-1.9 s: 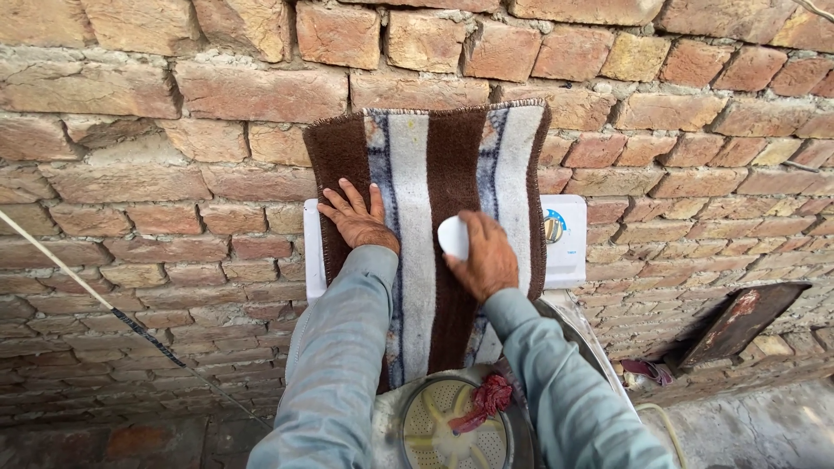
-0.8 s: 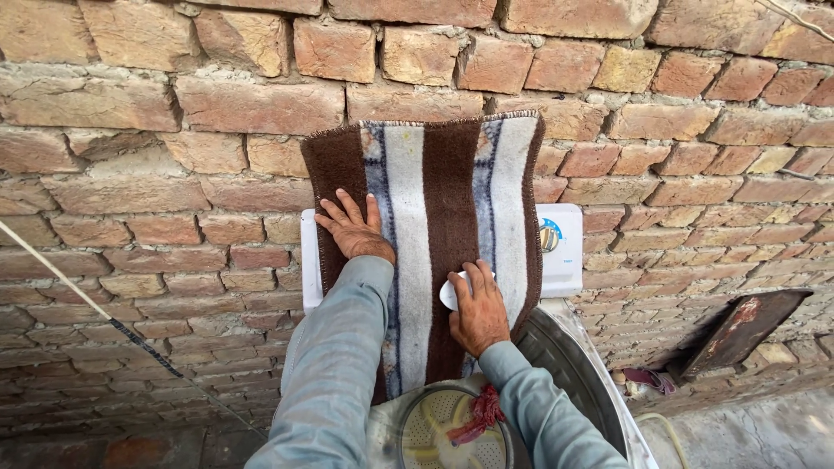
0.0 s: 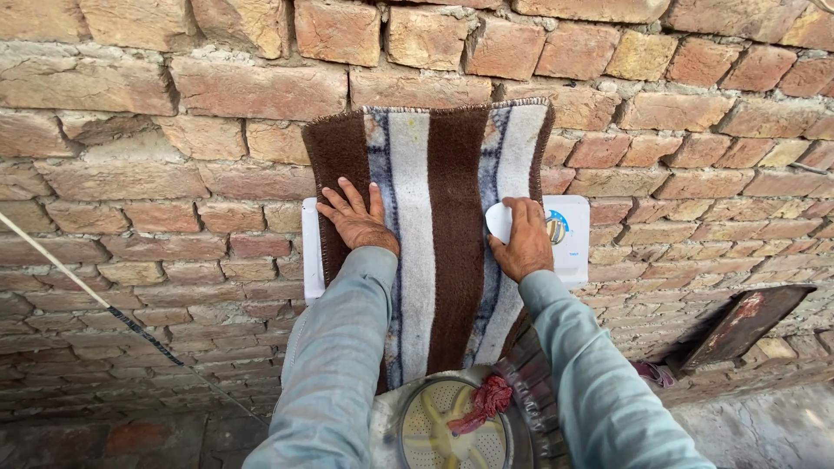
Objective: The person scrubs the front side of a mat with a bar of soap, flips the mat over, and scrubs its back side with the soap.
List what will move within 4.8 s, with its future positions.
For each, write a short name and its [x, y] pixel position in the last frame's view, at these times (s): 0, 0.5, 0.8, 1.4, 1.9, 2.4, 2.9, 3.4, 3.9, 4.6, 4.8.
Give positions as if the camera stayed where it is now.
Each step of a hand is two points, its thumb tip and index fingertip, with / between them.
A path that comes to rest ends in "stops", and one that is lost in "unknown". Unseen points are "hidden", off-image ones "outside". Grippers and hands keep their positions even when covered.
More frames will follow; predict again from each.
white scrub brush with green bristles: [502, 223] [499, 274] [494, 301] [512, 316] [535, 290] [438, 299] [422, 309] [519, 258] [445, 280] [545, 242] [529, 255]
left hand: [386, 253]/[371, 183] [385, 254]/[372, 183] [387, 245]/[372, 182] [381, 253]/[374, 184] [382, 248]/[373, 184] [386, 249]/[374, 185] [369, 254]/[372, 185] [361, 248]/[376, 187] [370, 239]/[378, 183] stops
right hand: [491, 242]/[507, 202] [492, 289]/[507, 251] [481, 312]/[507, 282] [494, 324]/[524, 298] [506, 288]/[551, 277] [419, 303]/[462, 283] [413, 327]/[435, 287] [500, 264]/[541, 242] [431, 293]/[462, 259] [525, 250]/[565, 226] [507, 263]/[549, 241]

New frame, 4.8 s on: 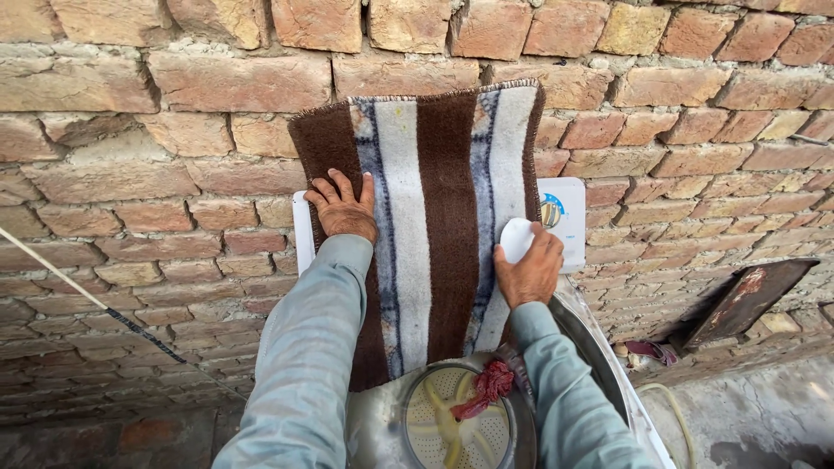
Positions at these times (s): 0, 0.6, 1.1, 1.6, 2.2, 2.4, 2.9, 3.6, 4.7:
white scrub brush with green bristles: [517, 241] [418, 273] [489, 213] [496, 218] [401, 277] [412, 280] [513, 213] [426, 263] [510, 225]
left hand: [357, 234]/[364, 175] [363, 233]/[364, 175] [360, 245]/[363, 174] [365, 248]/[365, 175] [372, 234]/[364, 176] [369, 246]/[365, 175] stops
right hand: [496, 250]/[537, 226] [407, 290]/[434, 255] [472, 227]/[506, 191] [476, 226]/[514, 208] [392, 293]/[413, 251] [404, 301]/[418, 259] [493, 225]/[532, 199] [412, 276]/[444, 242] [489, 233]/[526, 209]

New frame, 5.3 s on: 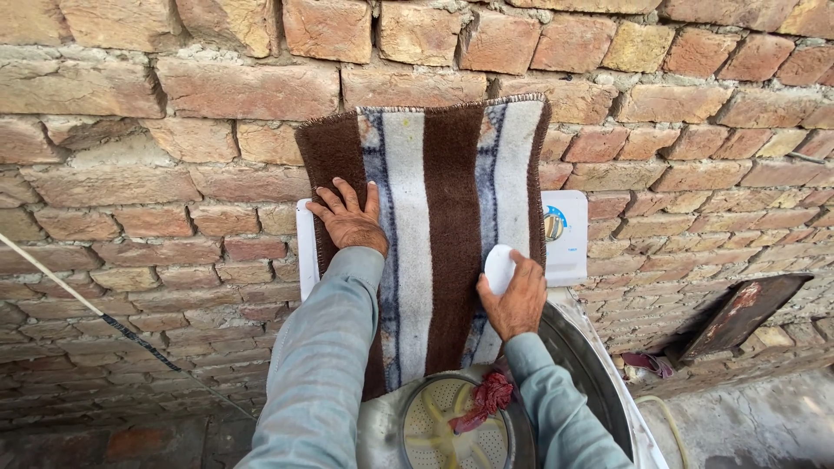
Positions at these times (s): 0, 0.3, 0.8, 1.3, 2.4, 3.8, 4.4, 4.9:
white scrub brush with green bristles: [500, 270] [463, 270] [436, 233] [427, 295] [445, 237] [446, 235] [453, 219] [455, 227]
left hand: [373, 256]/[369, 184] [371, 259]/[368, 184] [374, 250]/[369, 184] [373, 255]/[368, 183] [357, 244]/[366, 181] [351, 240]/[369, 187] [497, 255]/[457, 198] [478, 249]/[465, 197]
right hand: [483, 279]/[517, 254] [447, 287]/[476, 250] [430, 255]/[440, 208] [430, 311]/[428, 271] [436, 235]/[456, 210] [437, 239]/[451, 206] [441, 229]/[453, 200] [464, 216]/[450, 208]

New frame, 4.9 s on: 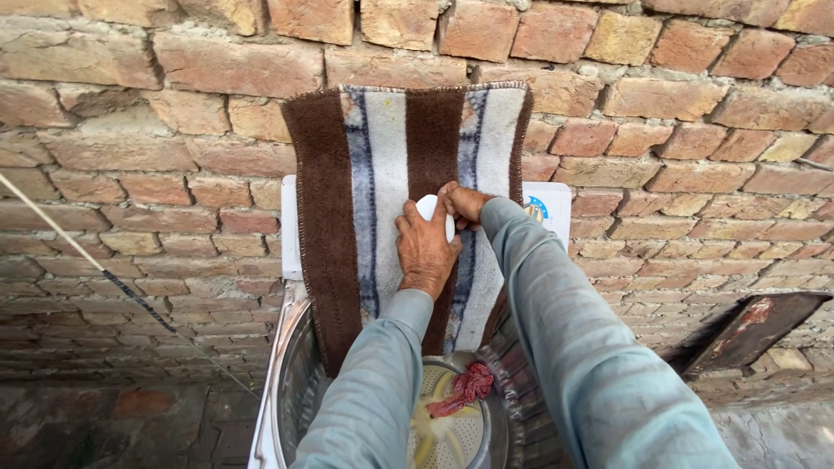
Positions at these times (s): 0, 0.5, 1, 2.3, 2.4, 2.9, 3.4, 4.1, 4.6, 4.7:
brown and white striped mat with grey backing: [407, 221] [414, 227] [407, 238] [404, 229] [403, 229] [405, 230] [405, 228] [408, 224] stops
white scrub brush with green bristles: [434, 219] [366, 228] [363, 241] [320, 240] [320, 238] [354, 239] [403, 233] [373, 225] stops
left hand: [456, 243]/[445, 189] [386, 254]/[378, 211] [393, 260]/[356, 223] [349, 265]/[324, 224] [348, 263]/[323, 222] [378, 264]/[354, 221] [411, 264]/[412, 222] [378, 248]/[378, 216] [378, 255]/[379, 217] [378, 255]/[378, 217]
right hand: [450, 211]/[439, 201] [435, 237]/[450, 203] [441, 256]/[444, 203] [431, 256]/[435, 196] [428, 255]/[432, 196] [429, 269]/[436, 199] [432, 268]/[438, 202] [432, 241]/[449, 194] [490, 175]/[538, 147] [485, 174]/[528, 152]

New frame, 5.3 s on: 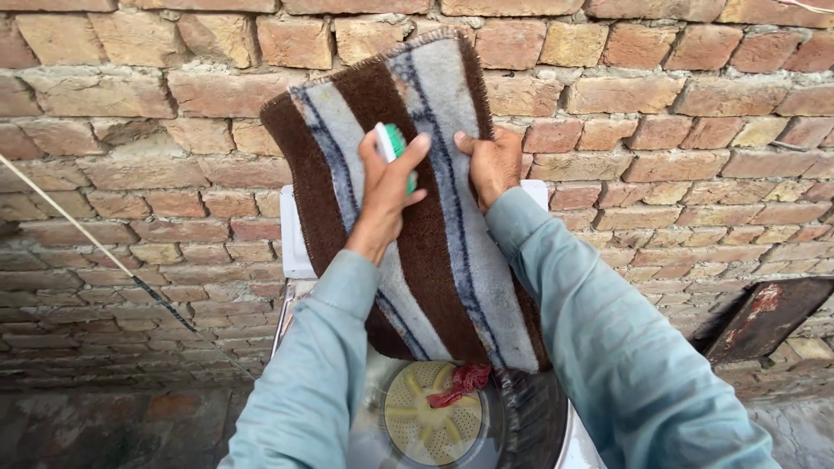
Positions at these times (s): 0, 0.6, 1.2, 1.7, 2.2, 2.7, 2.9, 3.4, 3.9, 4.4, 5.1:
brown and white striped mat with grey backing: [410, 208] [394, 208] [398, 242] [387, 231] [395, 196] [394, 219] [394, 227] [402, 223] stops
white scrub brush with green bristles: [395, 155] [411, 83] [358, 83] [302, 99] [257, 111] [268, 136] [275, 142] [363, 165] [419, 256] [340, 140] [437, 347]
left hand: [422, 141]/[379, 131] [439, 116]/[419, 64] [380, 63]/[381, 63] [337, 71]/[330, 62] [284, 124]/[258, 73] [300, 134]/[256, 125] [309, 146]/[256, 133] [391, 183]/[358, 139] [428, 271]/[427, 239] [353, 164]/[343, 124] [427, 367]/[449, 335]
right hand: [456, 137]/[456, 132] [450, 180]/[431, 135] [450, 151]/[461, 151] [479, 172]/[444, 176] [490, 181]/[515, 168] [431, 211]/[463, 153] [416, 231]/[446, 164] [427, 236]/[440, 162] stops

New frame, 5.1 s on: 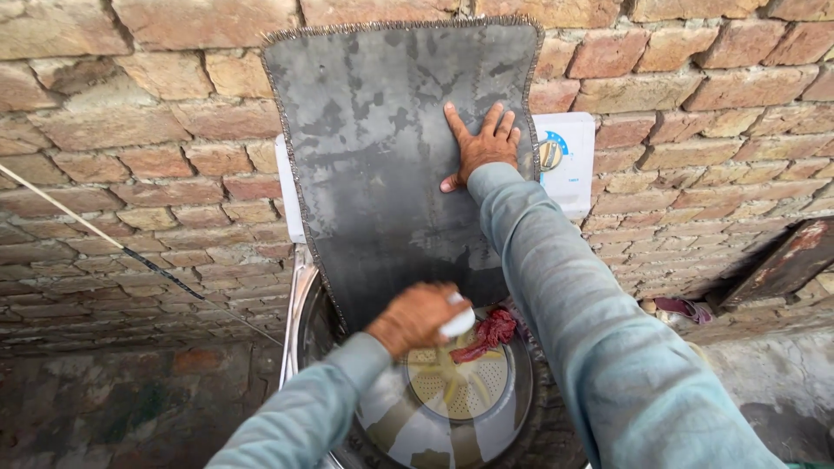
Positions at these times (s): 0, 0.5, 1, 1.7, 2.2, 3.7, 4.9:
brown and white striped mat with grey backing: [408, 176] [406, 174] [403, 169] [412, 176] [412, 182] [417, 200] [417, 201]
white scrub brush with green bristles: [455, 319] [453, 322] [451, 325] [446, 230] [366, 66] [370, 181] [355, 232]
left hand: [444, 341]/[468, 306] [457, 359]/[464, 344] [440, 336]/[454, 308] [432, 243]/[456, 213] [365, 103]/[365, 42] [375, 210]/[370, 162] [347, 249]/[362, 209]
right hand: [442, 192]/[449, 102] [441, 194]/[453, 104] [439, 194]/[451, 104] [444, 193]/[454, 104] [445, 199]/[455, 109] [431, 205]/[450, 118] [430, 208]/[450, 122]

